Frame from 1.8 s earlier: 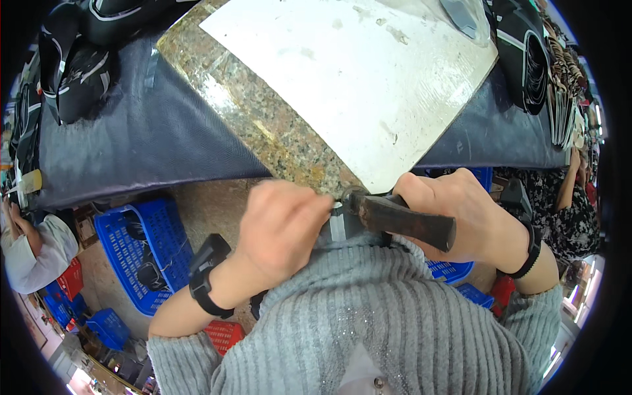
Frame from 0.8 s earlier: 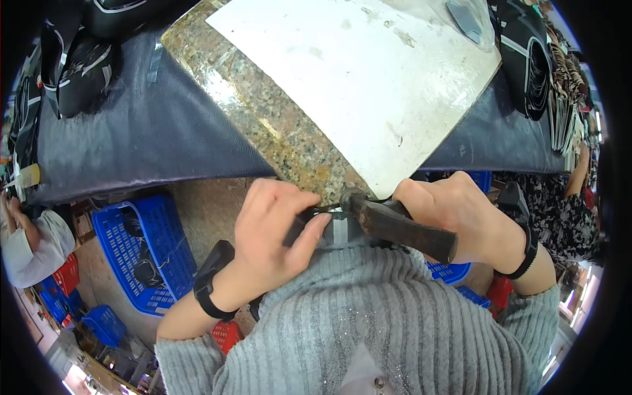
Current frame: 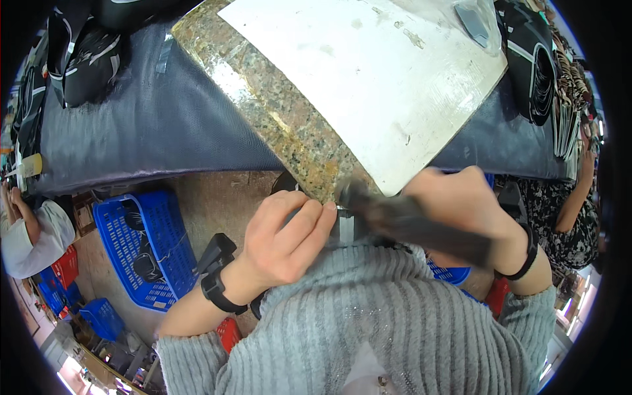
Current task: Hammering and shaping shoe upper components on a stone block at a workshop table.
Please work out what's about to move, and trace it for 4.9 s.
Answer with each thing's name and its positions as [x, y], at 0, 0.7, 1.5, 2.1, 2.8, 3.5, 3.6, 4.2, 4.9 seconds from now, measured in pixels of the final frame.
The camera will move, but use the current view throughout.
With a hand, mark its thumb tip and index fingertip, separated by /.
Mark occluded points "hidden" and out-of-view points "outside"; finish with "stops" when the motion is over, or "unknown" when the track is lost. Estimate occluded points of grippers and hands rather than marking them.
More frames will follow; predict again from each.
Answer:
wooden-handled cobbler's hammer: [415, 219] [407, 220] [402, 224] [444, 66] [429, 66] stops
black shoe upper with grey trim: [344, 227] [342, 228] [346, 231] [360, 191] [355, 216] [357, 216] [357, 216] [352, 225] [359, 222]
left hand: [316, 224]/[327, 207] [317, 226]/[308, 217] [318, 229]/[318, 207] [321, 178]/[327, 158] [343, 218]/[344, 185] [339, 215]/[343, 187] [338, 213]/[343, 186] [342, 242]/[348, 226] [344, 230]/[346, 214]
right hand: [404, 224]/[419, 206] [414, 229]/[417, 213] [396, 237]/[414, 214] [413, 68]/[429, 47] [369, 209]/[367, 181] [373, 206]/[370, 184] [373, 208]/[371, 188] [378, 218]/[369, 209] [392, 204]/[381, 195]

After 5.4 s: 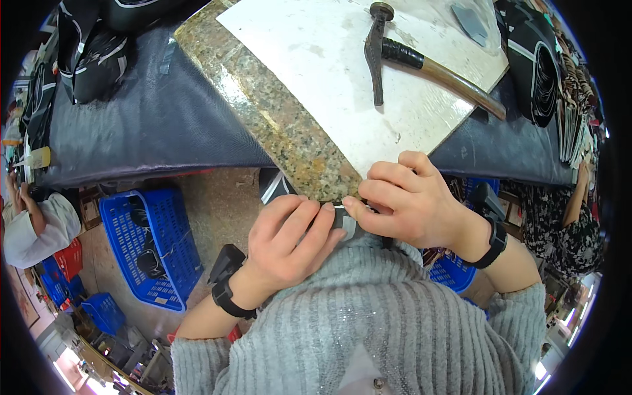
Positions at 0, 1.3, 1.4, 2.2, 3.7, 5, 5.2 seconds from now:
wooden-handled cobbler's hammer: [422, 62] [422, 206] [425, 208] [442, 200] [401, 211] [437, 67] [437, 67]
black shoe upper with grey trim: [344, 219] [347, 220] [347, 220] [345, 218] [329, 222] [254, 22] [304, 86]
left hand: [332, 229]/[330, 211] [337, 228]/[333, 207] [337, 228]/[332, 207] [328, 229]/[327, 211] [328, 231]/[294, 201] [358, 141]/[339, 4] [281, 118]/outside
right hand: [375, 213]/[360, 207] [413, 227]/[422, 203] [412, 228]/[423, 205] [406, 232]/[425, 202] [409, 230]/[423, 207] [294, 17]/outside outside/[335, 7]

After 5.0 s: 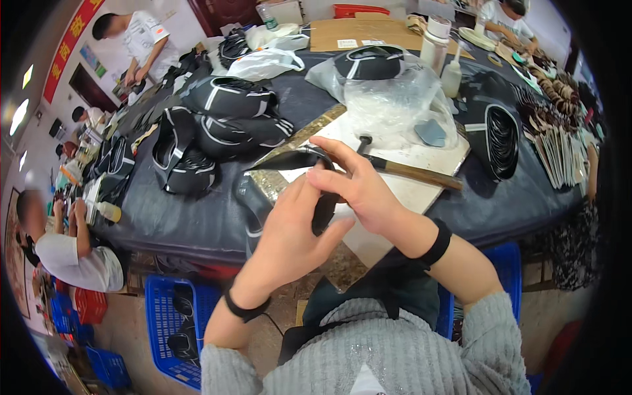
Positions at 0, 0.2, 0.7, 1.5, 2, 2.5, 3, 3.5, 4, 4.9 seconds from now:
black shoe upper with grey trim: [301, 178] [323, 204] [362, 221] [452, 156] [548, 128] [526, 164] [498, 140] [501, 125] [489, 97] [488, 97]
nested stack of black shoe uppers: [492, 130] [492, 130] [492, 130] [492, 130] [492, 130] [492, 130] [495, 149] [498, 137] [487, 108] [491, 103]
left hand: [342, 223]/[328, 170] [308, 207]/[296, 150] [327, 152]/[333, 164] [445, 96]/[437, 91] [494, 87]/[508, 101] [508, 147]/[514, 142] [485, 123]/[459, 107] [504, 176]/[485, 129] [491, 147]/[479, 110] [282, 130]/[282, 116]
right hand: [314, 178]/[312, 143] [343, 156]/[336, 163] [367, 147]/[340, 165] [474, 113]/[460, 102] [560, 143]/[561, 123] [530, 180]/[527, 173] [504, 152]/[519, 141] [504, 135]/[525, 135] [491, 94]/[508, 100] [492, 135]/[497, 109]

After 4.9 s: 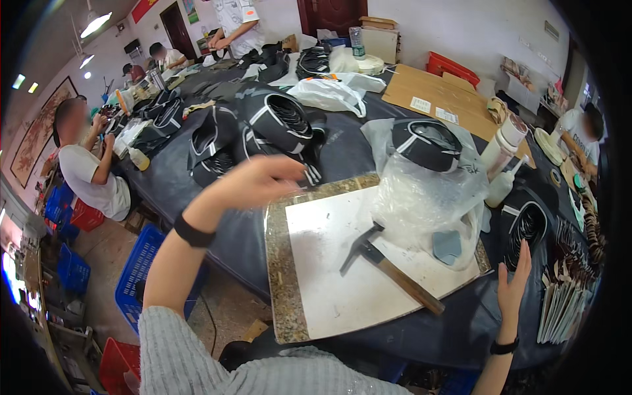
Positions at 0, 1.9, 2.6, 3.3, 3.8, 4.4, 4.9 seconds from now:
black shoe upper with grey trim: [212, 140] [357, 261] [247, 357] [310, 346] [307, 354] [307, 361] [314, 360]
left hand: [292, 187]/[301, 169] [276, 271]/[276, 273] [234, 360]/[241, 345] [289, 341]/[296, 324] [286, 344]/[293, 333] stops
right hand: [504, 265]/[522, 240] [291, 293]/[300, 272] [232, 368]/[242, 341] [306, 340]/[312, 333] [312, 348]/[312, 339] [312, 348]/[312, 339] [371, 276]/[373, 259]

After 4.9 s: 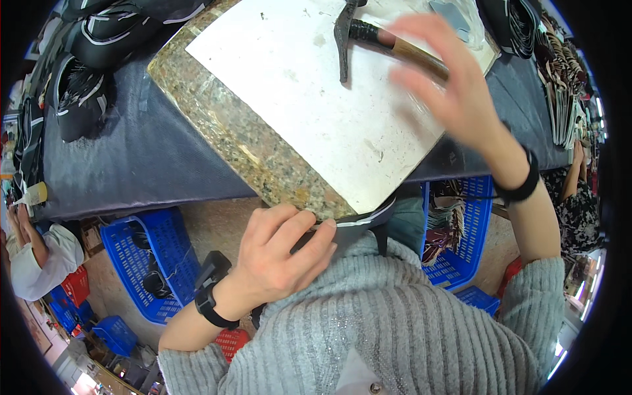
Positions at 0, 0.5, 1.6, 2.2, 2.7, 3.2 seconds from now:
wooden-handled cobbler's hammer: [395, 42] [453, 161] [407, 230] stops
black shoe upper with grey trim: [354, 227] [353, 228] [344, 234] [341, 234] [335, 237] [340, 235]
right hand: [397, 73]/[390, 44] [426, 179]/[428, 155] [408, 243]/[425, 221] [402, 252]/[417, 223] [413, 242]/[425, 226] [416, 240]/[426, 222]

